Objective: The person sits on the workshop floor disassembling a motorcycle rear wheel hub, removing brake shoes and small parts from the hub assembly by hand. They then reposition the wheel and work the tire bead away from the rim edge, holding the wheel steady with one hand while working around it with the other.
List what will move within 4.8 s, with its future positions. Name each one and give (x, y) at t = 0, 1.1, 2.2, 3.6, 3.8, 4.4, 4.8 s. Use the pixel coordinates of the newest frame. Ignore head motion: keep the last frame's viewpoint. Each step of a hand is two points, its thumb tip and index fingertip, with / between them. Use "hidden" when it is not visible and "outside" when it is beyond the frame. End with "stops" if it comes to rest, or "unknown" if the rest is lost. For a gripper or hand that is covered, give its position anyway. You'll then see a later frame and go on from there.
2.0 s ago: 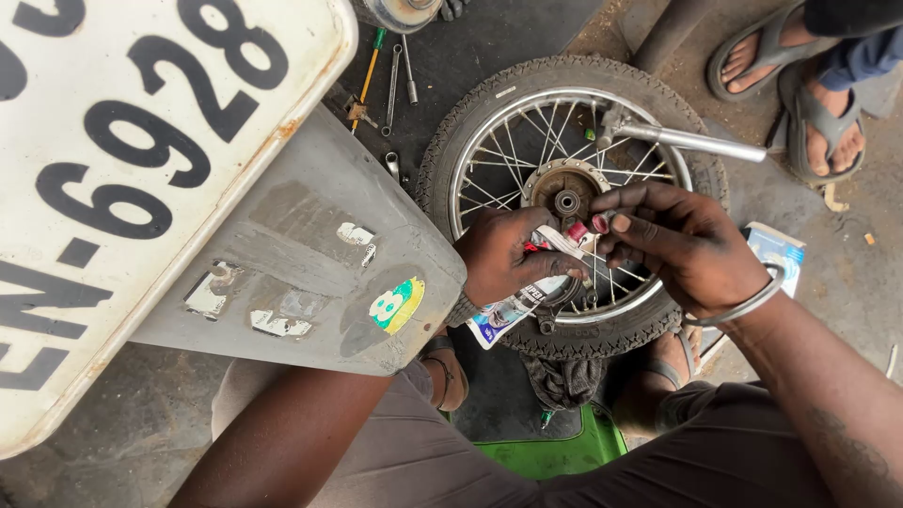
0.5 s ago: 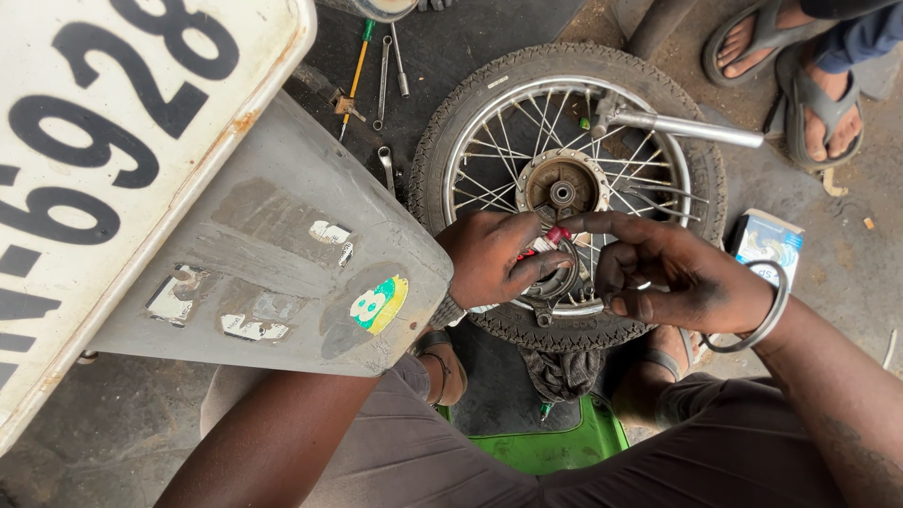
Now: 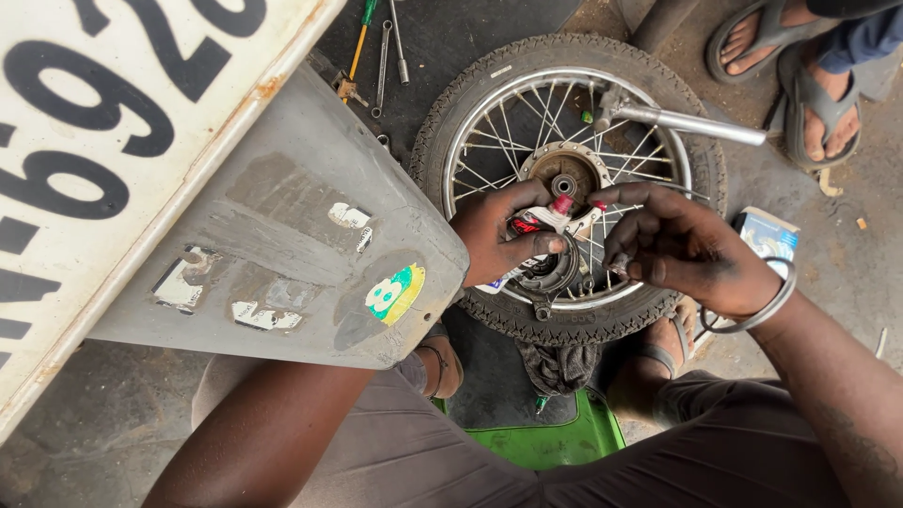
small printed grease pouch: (531, 237) (531, 258) (545, 279) (520, 192) (467, 185) (491, 163) (491, 163)
round metal brake panel with shoes: (545, 265) (545, 265) (545, 265) (545, 265) (545, 265) (560, 269) (633, 252)
left hand: (563, 255)/(551, 220) (567, 251)/(560, 221) (579, 293)/(576, 263) (504, 203)/(492, 192) (453, 202)/(446, 193) (541, 261)/(512, 241) (582, 242)/(558, 201)
right hand: (631, 277)/(601, 199) (641, 262)/(621, 192) (596, 265)/(588, 198) (691, 222)/(731, 142) (692, 222)/(738, 144) (682, 213)/(741, 121) (662, 209)/(722, 117)

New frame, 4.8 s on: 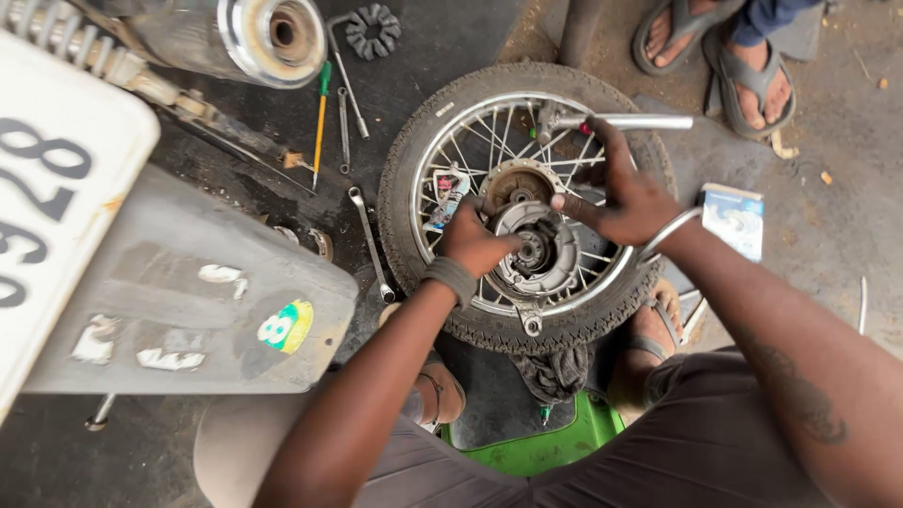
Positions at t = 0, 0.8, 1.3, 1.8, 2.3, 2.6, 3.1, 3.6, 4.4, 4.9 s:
round metal brake panel with shoes: (532, 247) (457, 237) (469, 233) (492, 231) (492, 236) (495, 236) (495, 238) (459, 249) (456, 261) (456, 261)
left hand: (519, 244)/(493, 211) (408, 254)/(431, 238) (402, 272)/(427, 256) (398, 315)/(420, 299) (407, 328)/(431, 312) (409, 329)/(435, 313) (415, 325)/(442, 310) (426, 254)/(463, 238) stops
right hand: (562, 203)/(594, 112) (554, 247)/(513, 179) (552, 253)/(498, 229) (557, 237)/(506, 218) (544, 263)/(491, 244) (545, 250)/(494, 229) (553, 256)/(498, 227) (537, 296)/(463, 252) (534, 292)/(470, 262) (525, 296)/(465, 273)

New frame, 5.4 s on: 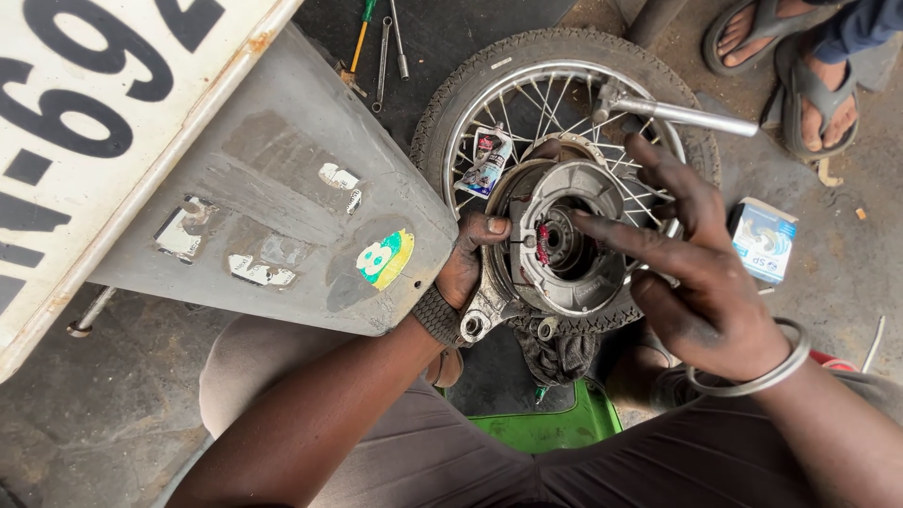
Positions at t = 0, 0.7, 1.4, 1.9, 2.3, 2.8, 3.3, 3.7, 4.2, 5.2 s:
round metal brake panel with shoes: (563, 238) (561, 242) (559, 246) (560, 248) (563, 250) (568, 257) (569, 261) (567, 260) (564, 249) (563, 240)
left hand: (498, 223)/(533, 220) (495, 231)/(518, 236) (493, 233)/(520, 236) (492, 272)/(554, 145) (505, 281)/(562, 153) (504, 286)/(572, 156) (513, 294)/(580, 164) (508, 287)/(580, 158) (500, 284)/(569, 152) (510, 283)/(559, 143)
right hand: (650, 284)/(578, 237) (612, 273)/(559, 243) (611, 297)/(561, 267) (621, 340)/(572, 263) (615, 354)/(568, 260) (618, 349)/(554, 279) (607, 366)/(550, 294) (598, 372)/(545, 282) (647, 373)/(567, 269) (611, 401)/(561, 281)

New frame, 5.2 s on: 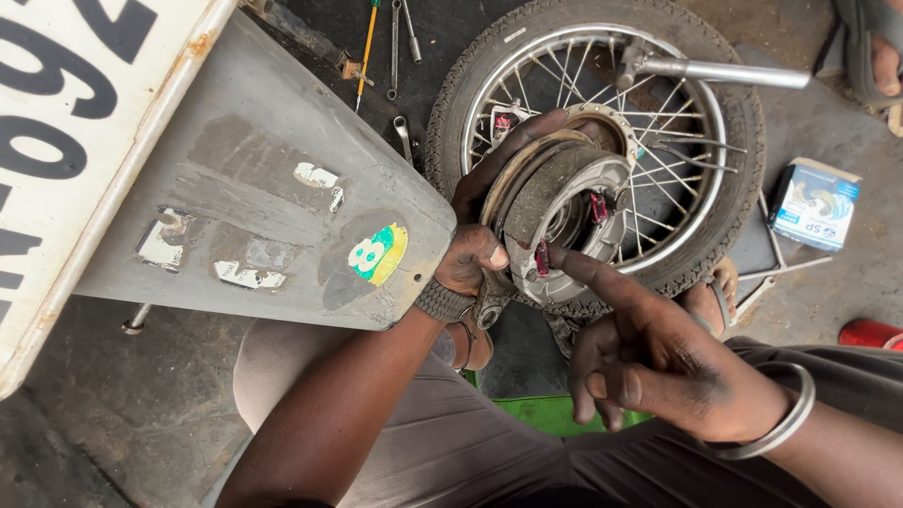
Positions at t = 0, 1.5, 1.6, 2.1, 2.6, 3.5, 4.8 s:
round metal brake panel with shoes: (559, 217) (564, 261) (564, 277) (572, 280) (579, 274) (582, 265) (579, 256)
left hand: (504, 265)/(550, 117) (510, 226)/(548, 223) (518, 239)/(592, 204) (519, 248)/(584, 215) (520, 229)/(552, 226) (515, 243)/(556, 228) (518, 290)/(588, 164)
right hand: (615, 378)/(562, 260) (607, 308)/(557, 263) (610, 319)/(563, 281) (627, 345)/(576, 313) (622, 322)/(565, 283) (629, 326)/(594, 263) (576, 326)/(556, 294)

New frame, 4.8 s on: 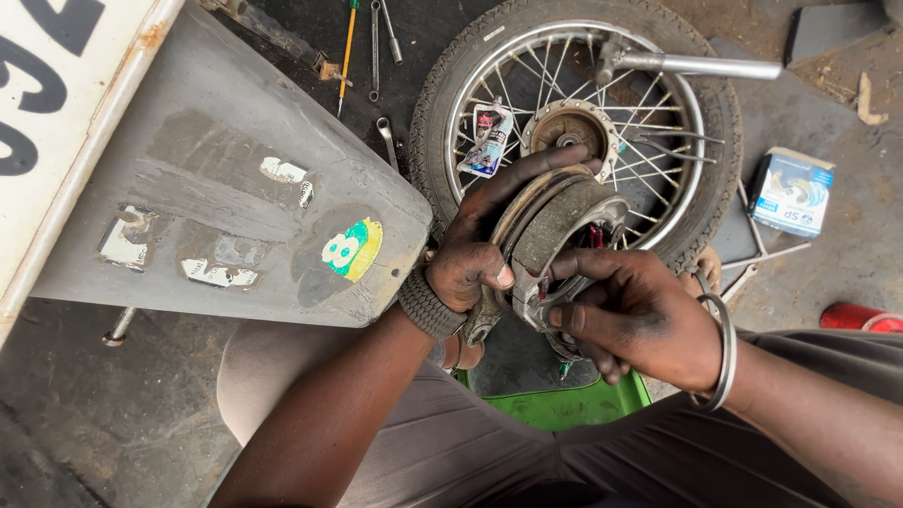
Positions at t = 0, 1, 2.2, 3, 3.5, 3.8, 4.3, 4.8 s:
round metal brake panel with shoes: (563, 247) (564, 245) (574, 207) (543, 184) (547, 186) (543, 186) (540, 185) (534, 187)
left hand: (503, 281)/(570, 155) (507, 275)/(564, 155) (510, 234)/(564, 109) (482, 194)/(518, 153) (484, 196)/(508, 167) (482, 188)/(510, 167) (478, 186)/(513, 163) (472, 190)/(512, 160)
right hand: (563, 317)/(542, 286) (566, 302)/(545, 283) (600, 271)/(574, 227) (592, 315)/(590, 222) (614, 284)/(631, 156) (603, 290)/(586, 189) (592, 281)/(551, 210) (589, 277)/(531, 220)

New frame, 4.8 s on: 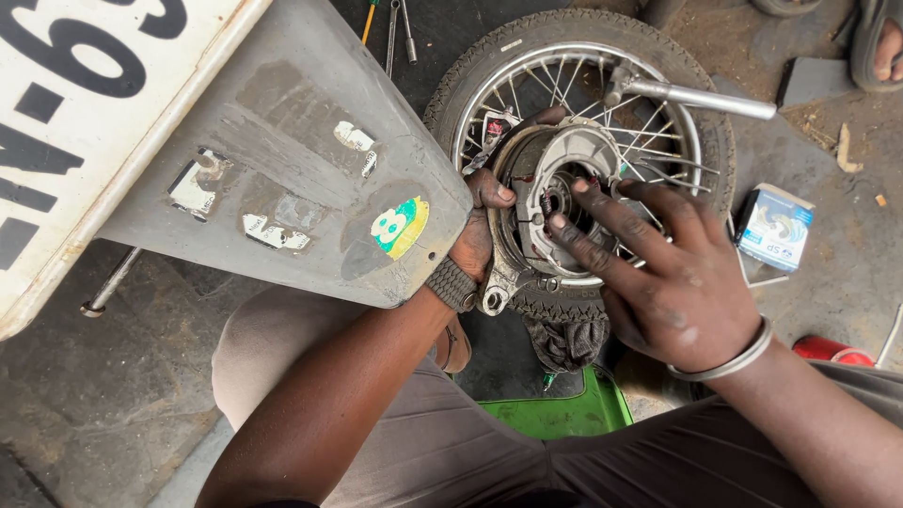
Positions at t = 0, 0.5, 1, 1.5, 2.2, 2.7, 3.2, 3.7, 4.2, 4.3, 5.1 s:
round metal brake panel with shoes: (560, 196) (567, 202) (557, 194) (561, 196) (560, 197) (565, 193) (557, 197) (618, 178) (639, 141) (625, 127) (600, 128)
left hand: (500, 192)/(540, 168) (498, 200)/(530, 178) (504, 198)/(531, 183) (505, 202)/(541, 178) (495, 199)/(519, 185) (500, 191)/(533, 175) (503, 202)/(532, 109) (512, 120)/(585, 77) (594, 147)/(591, 48) (578, 148)/(585, 39) (561, 151)/(570, 47)
right hand: (612, 287)/(566, 225) (636, 293)/(590, 221) (635, 309)/(618, 184) (610, 315)/(609, 177) (610, 310)/(560, 226) (572, 325)/(556, 216) (557, 332)/(558, 215) (789, 112)/(695, 70) (733, 110)/(745, 11) (666, 169)/(700, 64) (665, 185)/(665, 116)

